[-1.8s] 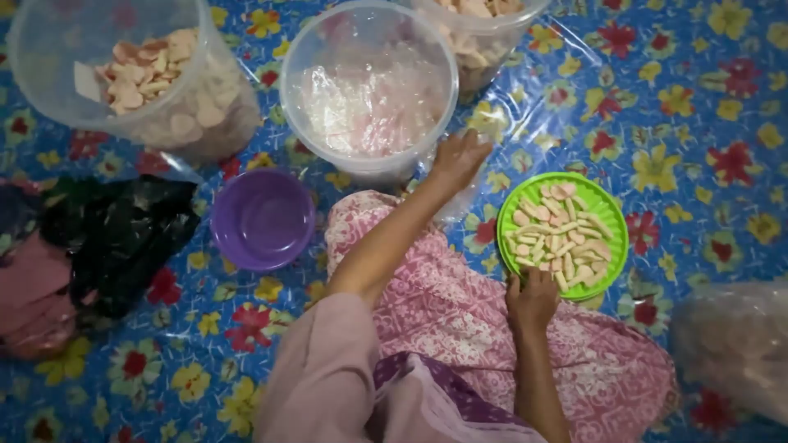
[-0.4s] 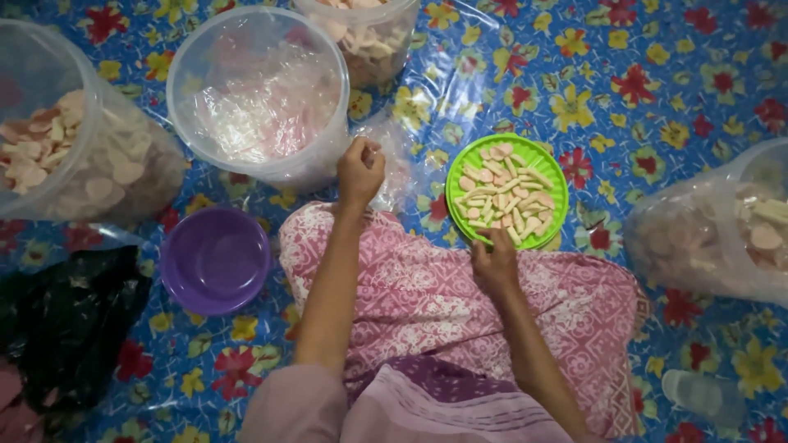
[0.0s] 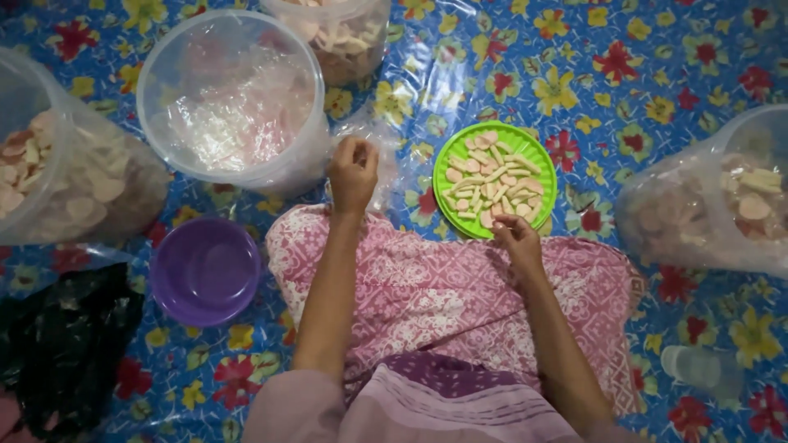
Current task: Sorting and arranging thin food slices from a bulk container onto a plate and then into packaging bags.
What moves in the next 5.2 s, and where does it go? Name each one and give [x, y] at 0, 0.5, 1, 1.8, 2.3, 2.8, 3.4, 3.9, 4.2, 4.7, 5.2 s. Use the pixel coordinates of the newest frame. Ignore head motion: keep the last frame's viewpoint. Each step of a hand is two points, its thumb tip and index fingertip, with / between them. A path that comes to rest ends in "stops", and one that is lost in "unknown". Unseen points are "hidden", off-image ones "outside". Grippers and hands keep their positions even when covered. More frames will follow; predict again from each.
small clear plastic bag: hidden [451, 217] [471, 216] [478, 242] [477, 223] [469, 210] [482, 213] [478, 213] [476, 219] [477, 230] [473, 233]
left hand: [374, 148]/[371, 148] [457, 232]/[458, 214] [415, 184]/[413, 179] [405, 178]/[380, 145] [467, 223]/[466, 218] [451, 198]/[449, 199] [462, 209]/[461, 210] [475, 221]/[475, 200] [459, 210]/[464, 197] [476, 228]/[473, 220] [472, 228]/[467, 227]
right hand: [495, 229]/[497, 221] [457, 203]/[446, 204] [481, 221]/[484, 209] [479, 232]/[487, 216] [488, 228]/[496, 214] [489, 219]/[489, 216] [501, 214]/[505, 206] [488, 212]/[489, 205] [490, 233]/[491, 229] [477, 232]/[479, 231] [479, 233]/[482, 231]

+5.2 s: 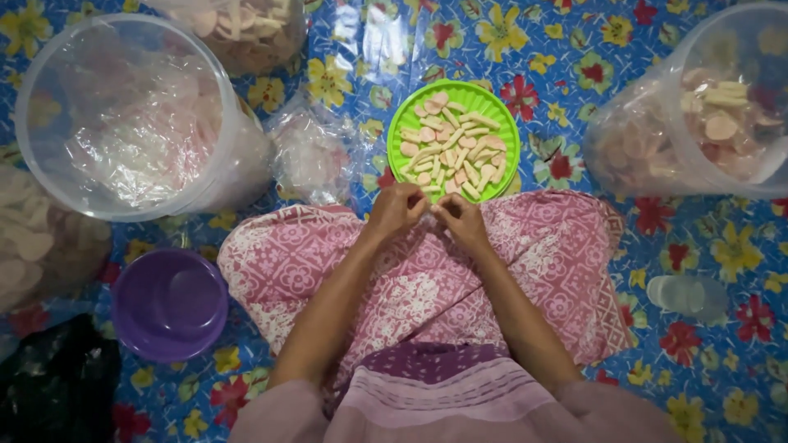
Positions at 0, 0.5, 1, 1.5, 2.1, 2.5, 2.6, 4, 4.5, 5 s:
small clear plastic bag: [428, 212] [433, 205] [437, 205] [423, 196] [427, 194] [434, 195] [434, 195] [424, 190] [426, 190] [433, 193]
pale thin food slice: hidden hidden hidden hidden hidden hidden hidden [460, 175] [442, 186] [440, 192]
left hand: [426, 207]/[422, 206] [430, 202]/[426, 199] [435, 216]/[435, 190] [418, 199]/[414, 180] [421, 201]/[419, 179] [424, 202]/[425, 182] [425, 203]/[427, 182] [413, 193]/[412, 176] [419, 193]/[418, 175] [424, 202]/[429, 176]
right hand: [434, 210]/[437, 208] [438, 211]/[430, 204] [446, 219]/[435, 207] [472, 210]/[471, 199] [457, 197]/[455, 186] [452, 198]/[447, 187] [450, 199]/[445, 189] [465, 190]/[467, 177] [453, 194]/[450, 185] [448, 195]/[444, 186]

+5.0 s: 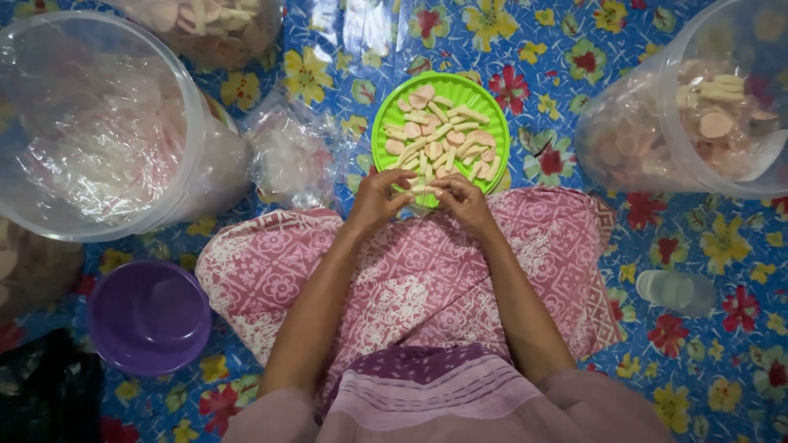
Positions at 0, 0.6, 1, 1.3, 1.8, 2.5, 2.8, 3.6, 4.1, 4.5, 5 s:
pale thin food slice: hidden hidden hidden hidden hidden [470, 168] [441, 183] [426, 193] [424, 193] [425, 197] hidden
left hand: [412, 201]/[417, 175] [411, 206]/[411, 187] [410, 207]/[409, 191] [412, 205]/[412, 191] [408, 198]/[408, 185] stops
right hand: [436, 192]/[432, 184] [428, 196]/[434, 188] [412, 210]/[417, 193] [413, 211]/[416, 195] [460, 176]/[460, 165] [469, 179]/[473, 165] [445, 190]/[447, 176] [438, 192]/[438, 191] [438, 190]/[437, 191] [433, 192]/[432, 194] [416, 207]/[423, 185]

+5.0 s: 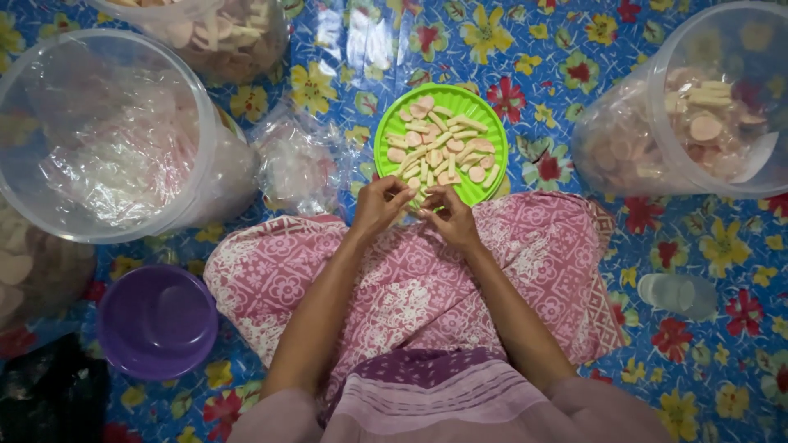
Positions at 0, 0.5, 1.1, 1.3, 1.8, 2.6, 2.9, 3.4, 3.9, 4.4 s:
pale thin food slice: hidden hidden hidden hidden hidden hidden hidden [450, 176] [452, 187] [440, 190]
left hand: [413, 194]/[409, 192] [413, 198]/[411, 196] [425, 211]/[417, 207] [426, 215]/[418, 212] [418, 211]/[409, 209] [418, 211]/[418, 186] [414, 207]/[415, 191] [409, 199]/[405, 184] [410, 197]/[406, 181] [412, 200]/[411, 184]
right hand: [418, 214]/[425, 193] [428, 206]/[425, 203] [424, 220]/[423, 215] [420, 224]/[421, 217] [421, 214]/[423, 214] [432, 210]/[422, 200] [440, 201]/[433, 192] [440, 182]/[454, 170] [448, 192]/[454, 182] [444, 197]/[450, 186]

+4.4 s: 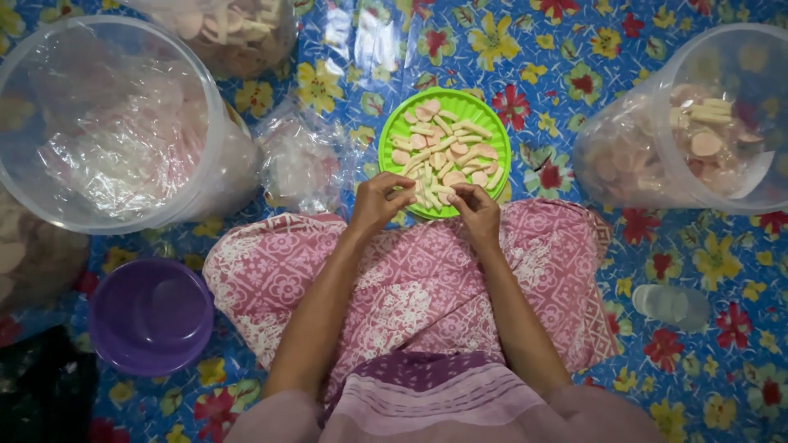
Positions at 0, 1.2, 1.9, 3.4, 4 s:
small clear plastic bag: [427, 197] [427, 199] [426, 201] [422, 206] [424, 215]
left hand: [416, 200]/[415, 184] [421, 207]/[420, 190] [420, 204]/[424, 188] [422, 209]/[419, 197] [426, 215]/[423, 200]
right hand: [447, 198]/[453, 187] [437, 208]/[440, 196] [433, 203]/[434, 194] [430, 205]/[431, 195] [427, 220]/[425, 213]

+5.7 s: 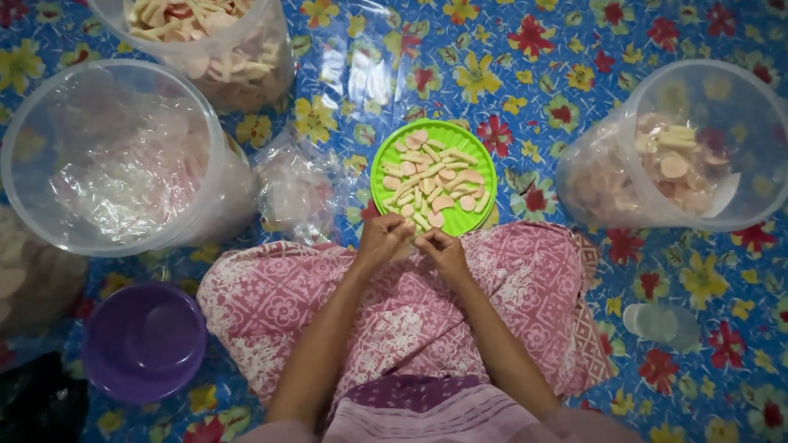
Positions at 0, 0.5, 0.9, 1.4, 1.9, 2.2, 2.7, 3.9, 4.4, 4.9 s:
small clear plastic bag: [412, 240] [439, 207] [506, 140] stops
small clear plastic bag: hidden hidden hidden hidden hidden hidden [349, 196] [428, 228] [425, 228] [434, 237]
left hand: [412, 229]/[410, 234] [390, 199]/[399, 202] [399, 208]/[404, 205] [314, 192]/[312, 185] [337, 196]/[327, 179] [321, 183]/[322, 184] [338, 190]/[344, 196] [413, 217]/[417, 221] [400, 219]/[387, 189] [435, 240]/[429, 233]
right hand: [418, 240]/[421, 241] [456, 216]/[455, 213] [536, 170]/[543, 166] [511, 196]/[514, 184] [477, 215]/[478, 203] [474, 217]/[476, 204] [465, 223]/[464, 209] [448, 226]/[447, 225] [438, 233]/[439, 228] [431, 246]/[432, 240]

